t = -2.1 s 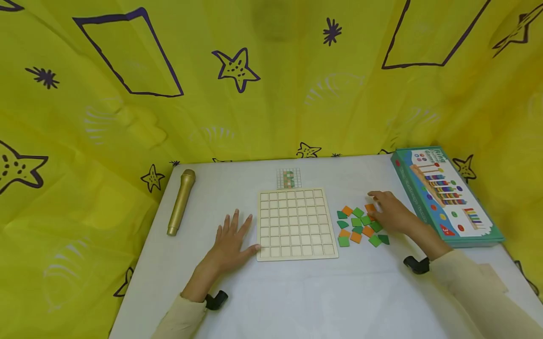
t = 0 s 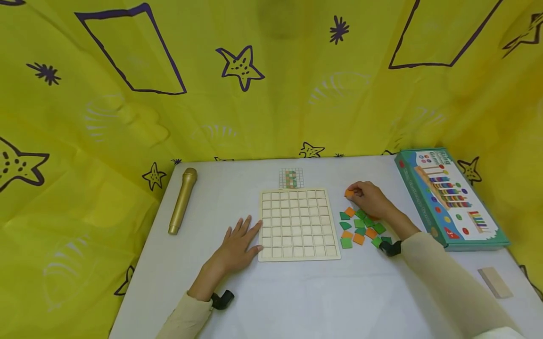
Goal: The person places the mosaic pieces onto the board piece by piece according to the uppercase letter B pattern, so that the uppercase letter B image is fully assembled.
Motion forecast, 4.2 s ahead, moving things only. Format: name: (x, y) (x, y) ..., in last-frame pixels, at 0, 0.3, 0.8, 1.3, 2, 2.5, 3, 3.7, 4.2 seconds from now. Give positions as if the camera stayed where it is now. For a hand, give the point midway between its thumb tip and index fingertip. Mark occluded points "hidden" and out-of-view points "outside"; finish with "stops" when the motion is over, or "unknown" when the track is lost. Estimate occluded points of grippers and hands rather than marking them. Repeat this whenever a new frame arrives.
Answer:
orange square tile: (349, 194) (321, 192) (289, 200) (284, 204) stops
light green square tile: (361, 214) (361, 214) (361, 214) (361, 214) (361, 214) (361, 214) (360, 207) (355, 196) (335, 192)
right hand: (353, 194) (325, 192) (292, 201) (287, 204) (319, 201) (367, 211) (365, 208) (359, 196) (339, 192)

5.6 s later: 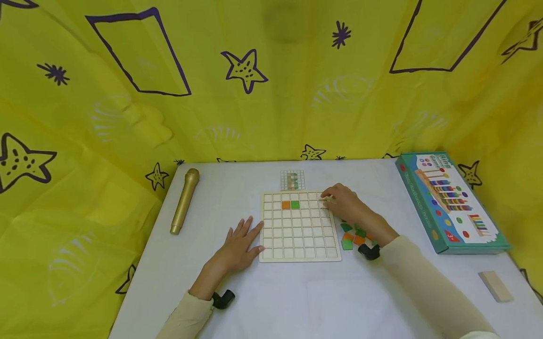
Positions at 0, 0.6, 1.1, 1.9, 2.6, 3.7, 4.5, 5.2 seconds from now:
dark green quarter-circle tile: (345, 218) (345, 218) (338, 212) (337, 204) (312, 201) (304, 205) stops
light green square tile: (368, 223) (368, 223) (368, 223) (368, 223) (368, 223) (368, 223) (368, 223) (355, 201)
right hand: (327, 201) (353, 219) (342, 212) (341, 205) (316, 202) (330, 200) (375, 223) (360, 201)

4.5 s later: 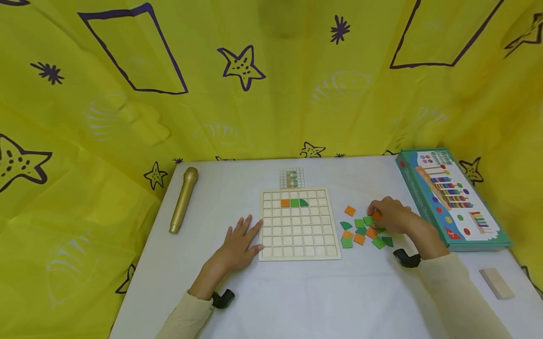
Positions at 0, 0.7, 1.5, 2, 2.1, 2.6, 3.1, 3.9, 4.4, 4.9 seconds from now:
light green square tile: (368, 220) (355, 199) (303, 201) (286, 211) stops
orange square tile: (350, 211) (350, 211) (350, 211) (350, 211) (350, 211) (350, 211) (349, 209) (348, 206) (339, 205) (311, 210)
right hand: (375, 221) (360, 199) (307, 202) (289, 215) (288, 215) (295, 213) (342, 203) (352, 206) (343, 204) (316, 209)

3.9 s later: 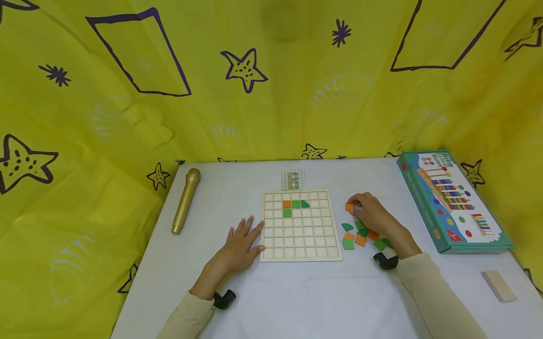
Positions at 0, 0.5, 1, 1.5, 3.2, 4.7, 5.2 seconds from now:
orange square tile: (350, 207) (340, 206) (313, 211) (306, 213) stops
orange square tile: (380, 218) (380, 218) (380, 218) (380, 218) (373, 208) (287, 221) (287, 222)
right hand: (353, 207) (344, 205) (317, 211) (310, 214) (376, 209) (292, 225) (296, 223)

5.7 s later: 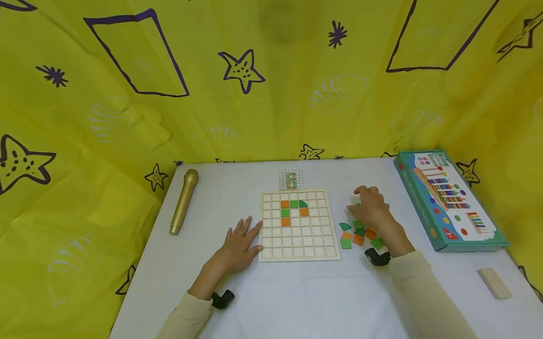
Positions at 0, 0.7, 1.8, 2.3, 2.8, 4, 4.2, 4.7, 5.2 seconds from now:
light green square tile: (355, 207) (348, 206) (295, 222) stops
dark green quarter-circle tile: (344, 226) (344, 226) (344, 226) (344, 225) (344, 225) (343, 212) (342, 215) (317, 220) (304, 221)
right hand: (354, 201) (352, 206) (298, 224) (317, 221) (345, 228) (346, 214) (344, 216) (319, 222) (307, 224)

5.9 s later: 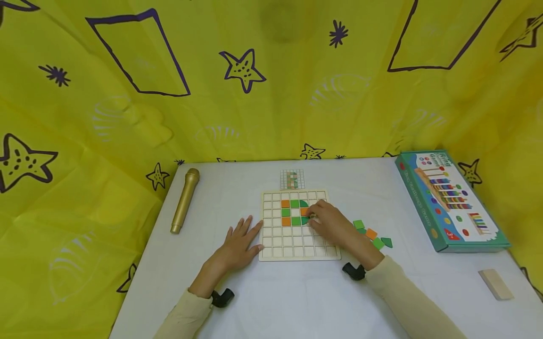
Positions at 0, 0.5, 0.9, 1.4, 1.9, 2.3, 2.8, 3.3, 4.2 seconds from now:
light green square tile: (358, 224) (358, 224) (357, 222) (352, 219) (348, 219) (321, 222) (291, 230) (286, 231) (286, 231)
right hand: (313, 220) (358, 219) (361, 224) (356, 222) (351, 220) (325, 223) (295, 234) (291, 236) (353, 230)

